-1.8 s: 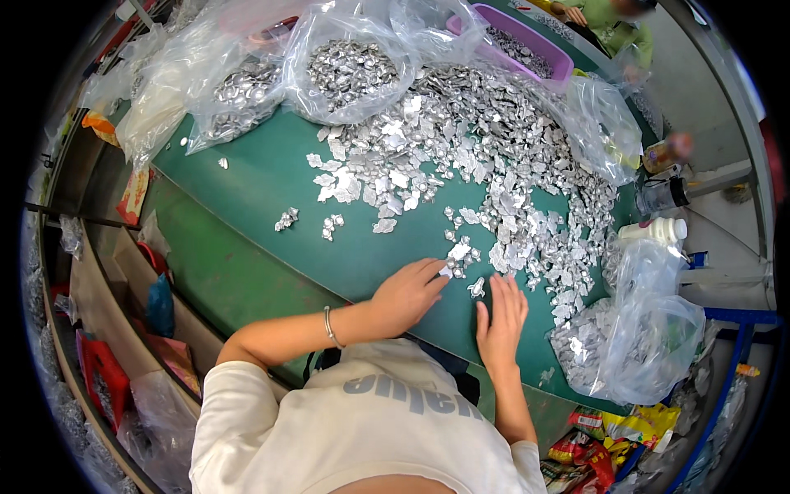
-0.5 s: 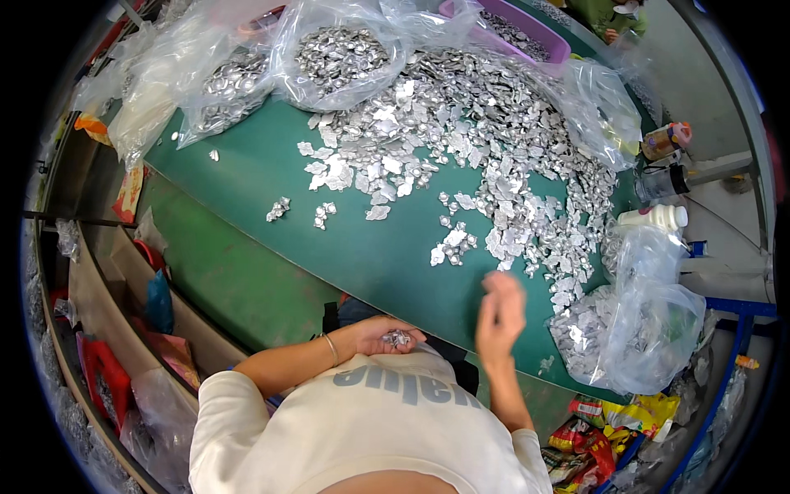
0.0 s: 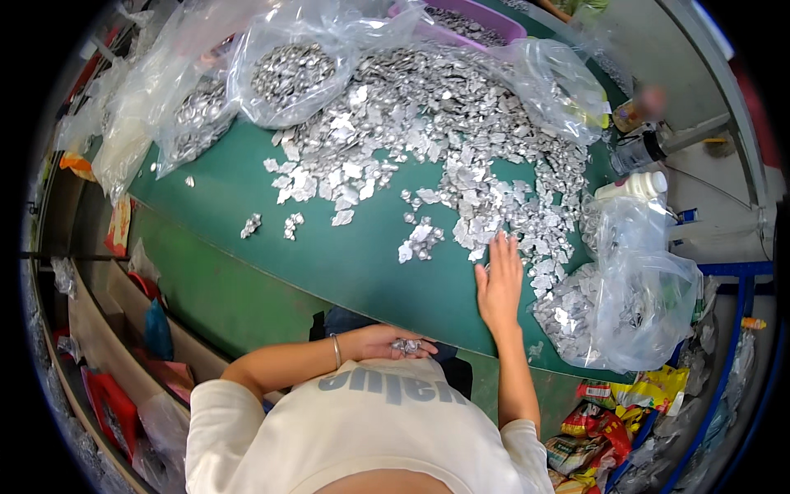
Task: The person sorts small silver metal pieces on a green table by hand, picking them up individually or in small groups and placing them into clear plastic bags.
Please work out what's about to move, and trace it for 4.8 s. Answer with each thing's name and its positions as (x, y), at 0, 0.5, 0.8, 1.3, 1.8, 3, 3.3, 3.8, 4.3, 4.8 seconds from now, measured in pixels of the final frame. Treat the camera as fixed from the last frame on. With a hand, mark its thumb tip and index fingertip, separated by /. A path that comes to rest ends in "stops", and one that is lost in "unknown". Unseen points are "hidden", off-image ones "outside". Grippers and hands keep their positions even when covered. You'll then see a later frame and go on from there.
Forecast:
handful of silver metal pieces: (406, 346) (405, 349) (405, 344) (404, 345) (401, 346) (402, 357) (394, 358) (401, 346) (400, 334) (408, 324)
small silver metal piece: hidden hidden hidden hidden hidden (479, 265) (489, 264) (615, 232) hidden hidden
left hand: (421, 337)/(432, 343) (412, 328)/(425, 340) (414, 328)/(427, 343) (413, 328)/(425, 340) (417, 332)/(428, 340) (422, 350)/(433, 355) (414, 359)/(429, 357) (416, 348)/(435, 345) (413, 335)/(428, 328) (421, 332)/(435, 313)
right hand: (478, 271)/(495, 244) (420, 362)/(424, 341) (517, 248)/(540, 234) (416, 267)/(427, 242) (467, 262)/(491, 231) (476, 264)/(480, 254) (488, 270)/(497, 257) (604, 226)/(609, 223) (538, 216)/(558, 203) (445, 263)/(462, 238)

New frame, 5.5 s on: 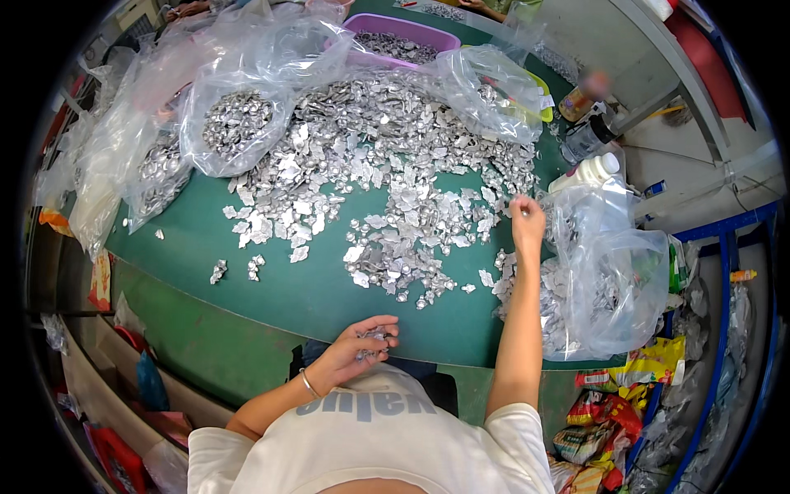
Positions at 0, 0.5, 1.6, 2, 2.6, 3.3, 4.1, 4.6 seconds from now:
handful of silver metal pieces: (372, 341) (375, 341) (402, 293) (388, 294) (379, 284) (381, 321) (374, 317) (345, 305)
silver metal piece with stem: (518, 206) (500, 233) (426, 282) (422, 282) (397, 272) (404, 303) (388, 290) (372, 292)
small silver metal piece: hidden hidden hidden hidden hidden hidden (448, 228) (387, 276)
left hand: (385, 346)/(394, 320) (387, 345)/(397, 319) (425, 293)/(422, 290) (411, 288)/(409, 282) (390, 267)/(394, 263) (391, 300)/(409, 290) (381, 294)/(389, 282) (364, 297)/(368, 290)
right hand: (513, 203)/(515, 203) (502, 231)/(506, 220) (430, 286)/(426, 268) (426, 287)/(425, 274) (416, 293)/(413, 290) (442, 223)/(450, 201) (445, 229)/(448, 221) (379, 281)/(373, 274)

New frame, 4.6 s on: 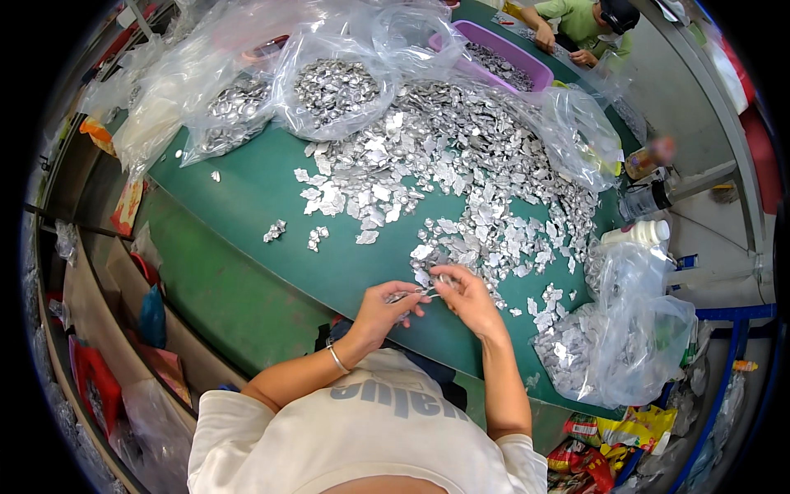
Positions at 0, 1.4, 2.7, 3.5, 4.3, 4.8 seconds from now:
handful of silver metal pieces: (396, 298) (280, 259) (301, 255) (294, 236) (290, 224) (314, 243)
small silver metal piece: (444, 280) (507, 268) (450, 138) hidden hidden hidden
left hand: (418, 296)/(422, 289) (294, 243)/(298, 234) (305, 241)/(306, 233) (296, 223)/(300, 215) (306, 216)/(312, 215) (316, 213)/(331, 213)
right hand: (436, 283)/(430, 275) (491, 260)/(493, 268) (448, 130)/(444, 126) (493, 264)/(499, 255) (350, 252)/(347, 234) (354, 247)/(357, 222)

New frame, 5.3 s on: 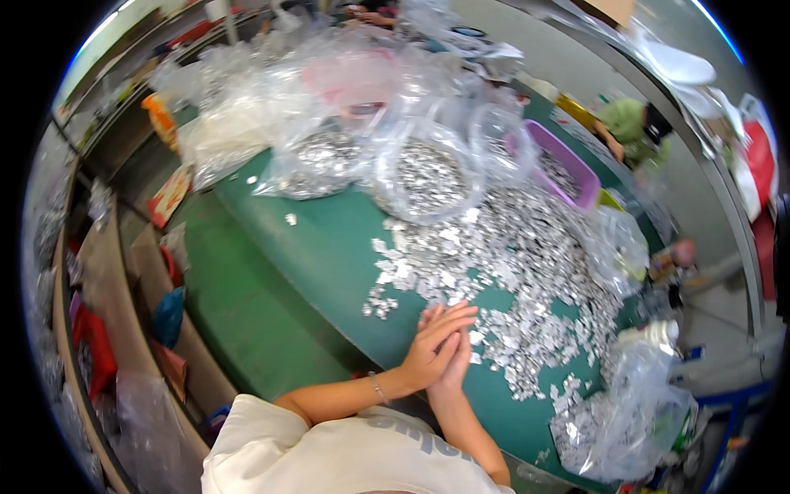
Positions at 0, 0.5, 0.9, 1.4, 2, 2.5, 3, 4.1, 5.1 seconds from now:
handful of silver metal pieces: (484, 318) (564, 319) hidden hidden hidden hidden hidden hidden hidden
small cluster of silver pieces: (381, 304) (378, 304) (376, 304) (425, 344) hidden hidden hidden hidden hidden
left hand: (453, 333)/(470, 320) (396, 313)/(409, 302) (372, 303)/(375, 283) (420, 360)/(433, 345) (446, 355)/(469, 348) (440, 368)/(457, 364) (449, 344)/(457, 337) (461, 331)/(486, 319) (444, 358)/(469, 341)
right hand: (461, 325)/(447, 306) (577, 303)/(573, 301) (615, 254)/(622, 249) (459, 386)/(472, 365) (468, 383)/(476, 365) (458, 398)/(470, 378) (467, 377)/(479, 354) (468, 355)/(478, 333) (461, 387)/(469, 361)

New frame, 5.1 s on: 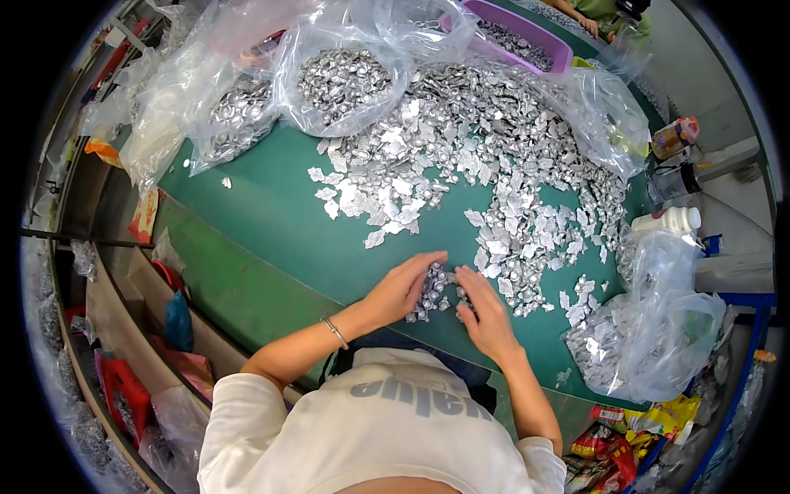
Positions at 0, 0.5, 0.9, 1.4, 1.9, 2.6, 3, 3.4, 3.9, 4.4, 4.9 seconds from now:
handful of rounded silver pieces: (432, 291) (424, 299) (417, 303) (399, 348) (400, 351) (434, 331) (449, 310) (432, 193) (326, 62) hidden hidden
left hand: (423, 281)/(446, 255) (398, 340)/(412, 342) (403, 307)/(438, 342) (404, 317)/(417, 329) (405, 334)/(416, 341) (447, 305)/(455, 310) (455, 284)/(468, 280) (427, 161)/(439, 153) (332, 58)/(331, 50) (484, 206)/(504, 187) (456, 248)/(476, 229)
right hand: (451, 311)/(453, 279) (425, 315)/(432, 268) (410, 329)/(399, 297) (404, 366)/(388, 351) (422, 350)/(412, 337) (486, 315)/(480, 305) (501, 313)/(496, 303) (503, 312)/(499, 302) (495, 314)/(491, 305) (516, 261)/(543, 241) (481, 292)/(486, 268)

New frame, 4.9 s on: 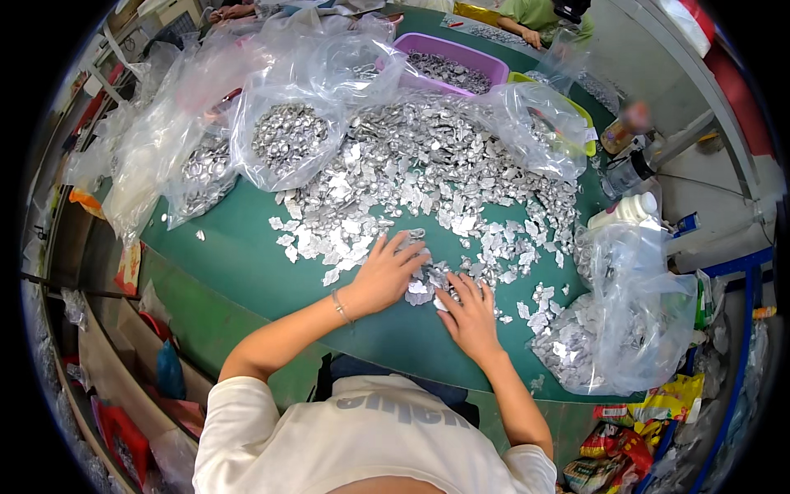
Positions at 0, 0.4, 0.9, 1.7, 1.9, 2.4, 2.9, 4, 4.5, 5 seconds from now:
few rounded silver pieces: hidden hidden (445, 307) (437, 339) stops
left hand: (411, 276)/(428, 255) (387, 281)/(390, 263) (376, 280)/(387, 265) (385, 300)/(398, 281) (406, 306)/(425, 285) (384, 306)/(390, 293) (410, 296)/(432, 265) (424, 309)/(453, 295) (425, 270)/(443, 250) (442, 270)/(454, 261)
right hand: (442, 313)/(442, 290) (496, 282)/(501, 268) (454, 326)/(456, 307) (472, 290)/(481, 268) (449, 307)/(455, 287) (481, 294)/(482, 280) (437, 293)/(436, 273) (481, 245)/(479, 229) (459, 281)/(457, 258) (462, 306)/(465, 284)

